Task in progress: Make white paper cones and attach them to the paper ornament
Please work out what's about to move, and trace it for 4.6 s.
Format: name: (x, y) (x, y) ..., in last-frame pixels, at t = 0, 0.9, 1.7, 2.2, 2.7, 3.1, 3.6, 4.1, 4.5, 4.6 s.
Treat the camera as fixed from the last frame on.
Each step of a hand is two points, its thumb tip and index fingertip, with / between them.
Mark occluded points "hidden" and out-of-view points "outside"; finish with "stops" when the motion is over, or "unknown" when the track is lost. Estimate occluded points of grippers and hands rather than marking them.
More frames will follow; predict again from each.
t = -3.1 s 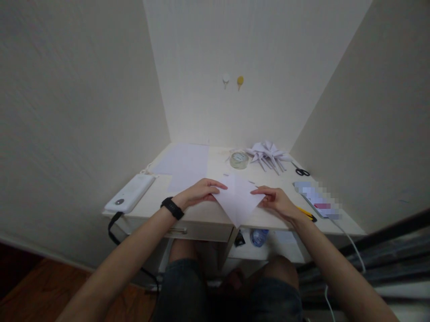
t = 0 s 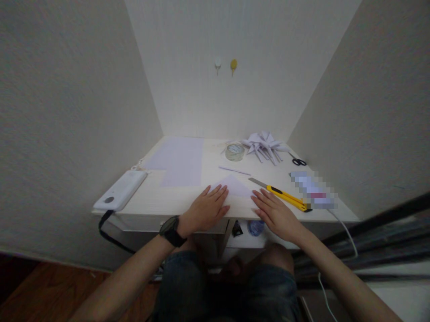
yellow utility knife: (282, 195) (279, 194) (272, 196) (270, 197) (268, 198) (269, 198) (268, 197) (267, 195) stops
left hand: (229, 207)/(231, 192) (241, 199)/(241, 179) (244, 195)/(242, 181) (246, 192)/(241, 178) (245, 190)/(241, 177) (237, 189)/(238, 178) stops
right hand: (257, 211)/(250, 197) (271, 194)/(268, 189) (263, 198)/(257, 193) (262, 200)/(256, 195) (251, 193)/(255, 196) (252, 193)/(255, 197) (253, 197)/(255, 196) stops

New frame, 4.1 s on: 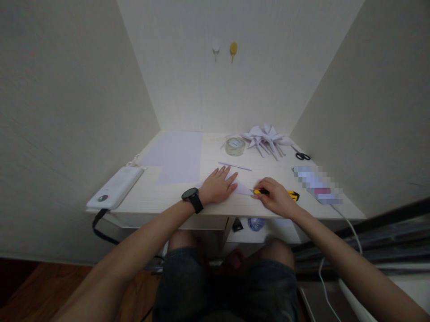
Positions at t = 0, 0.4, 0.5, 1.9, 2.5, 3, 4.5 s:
folded white paper: (232, 187) hidden hidden (231, 185) (222, 157) (222, 176) (223, 174)
yellow utility knife: (268, 193) (267, 192) (268, 192) (283, 196) (290, 194) (268, 192) (265, 191)
right hand: (254, 194)/(255, 193) (253, 194)/(256, 193) (254, 194)/(256, 193) (268, 197)/(269, 195) (276, 191)/(276, 190) (254, 187)/(255, 187) (250, 186)/(252, 188)

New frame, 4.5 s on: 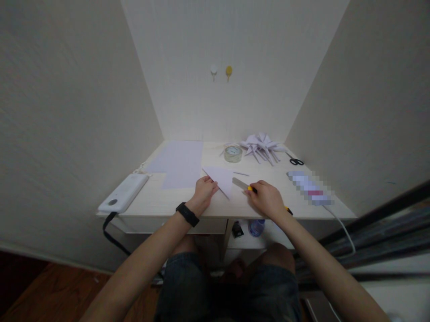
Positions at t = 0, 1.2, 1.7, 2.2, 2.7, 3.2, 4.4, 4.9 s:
folded white paper: (222, 179) (226, 179) (227, 183) (228, 186) (227, 186) (228, 187) stops
left hand: (219, 184)/(217, 176) (229, 192)/(226, 188) (234, 188)/(236, 181) (236, 190)/(240, 182) (236, 189)/(240, 181) (231, 189)/(234, 179) stops

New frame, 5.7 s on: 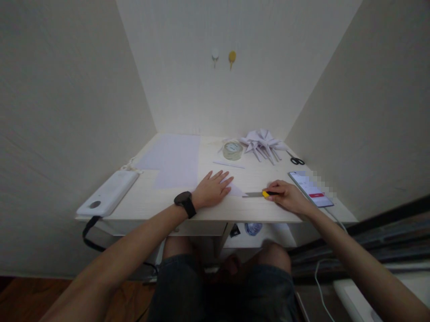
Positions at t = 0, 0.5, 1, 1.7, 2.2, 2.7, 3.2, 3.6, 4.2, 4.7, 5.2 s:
yellow utility knife: (274, 193) (277, 183) (271, 181) (285, 176) (284, 185) (284, 186) (282, 186) (283, 185) (281, 183) (283, 182) (285, 185)
left hand: (230, 189)/(233, 178) (229, 184)/(229, 181) (244, 181)/(241, 182) (253, 184)/(250, 187) (232, 197)/(232, 193) (231, 195)/(232, 195) (224, 193)/(234, 193) (230, 192)/(235, 191) (234, 189)/(241, 190) (236, 191)/(242, 191) (234, 196)/(239, 196)
right hand: (267, 196)/(263, 192) (266, 180)/(268, 182) (270, 184)/(262, 178) (267, 173)/(259, 173) (265, 182)/(264, 182) (262, 186)/(262, 185) (260, 185)/(260, 185) (259, 185)/(260, 186) (259, 184)/(260, 185) (261, 183)/(262, 184) (267, 184)/(267, 184)

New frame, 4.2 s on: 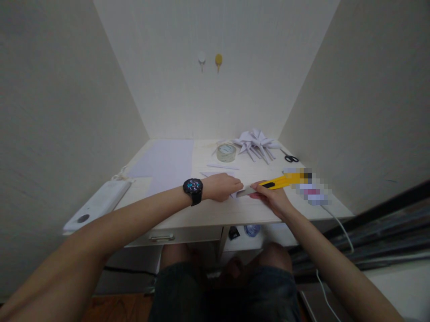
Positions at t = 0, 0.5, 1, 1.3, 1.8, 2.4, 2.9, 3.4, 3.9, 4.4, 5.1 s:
yellow utility knife: (275, 183) (276, 182) (279, 185) (281, 184) (279, 186) (279, 186) (279, 188) stops
right hand: (252, 186)/(254, 186) (255, 184)/(256, 184) (260, 185)/(261, 185) (264, 183)/(264, 183) (256, 187)/(257, 187) (257, 186)/(258, 186) (254, 190)/(255, 187) stops

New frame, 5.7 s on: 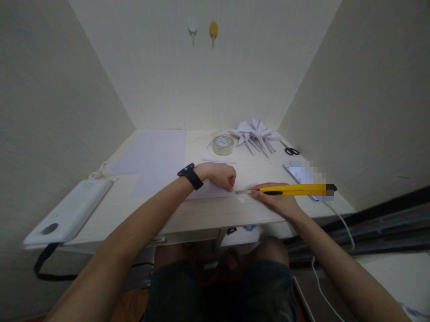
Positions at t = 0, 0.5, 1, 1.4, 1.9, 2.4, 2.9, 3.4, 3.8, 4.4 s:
folded white paper: (214, 190) (215, 189) (216, 189) (216, 189) (213, 192) (216, 188) (218, 189) (222, 195) (222, 193) (218, 192)
yellow utility knife: (284, 191) (285, 190) (285, 190) (285, 190) (286, 190) (286, 191) (302, 188) (304, 189) (306, 190) (280, 188)
left hand: (229, 191)/(230, 188) (231, 190)/(231, 191) (233, 190)/(234, 192) (233, 190)/(233, 192) (232, 191)/(231, 192) (233, 190)/(234, 192) (232, 191)/(234, 193) (219, 204)/(221, 195) (216, 197)/(219, 201) (207, 187)/(217, 192)
right hand: (252, 192)/(252, 190) (252, 192)/(252, 191) (252, 192)/(252, 191) (253, 192)/(252, 191) (252, 191)/(251, 190) (251, 197)/(249, 194) (270, 186)/(270, 183) (277, 185)/(278, 182) (278, 186)/(279, 182) (252, 194)/(251, 189)

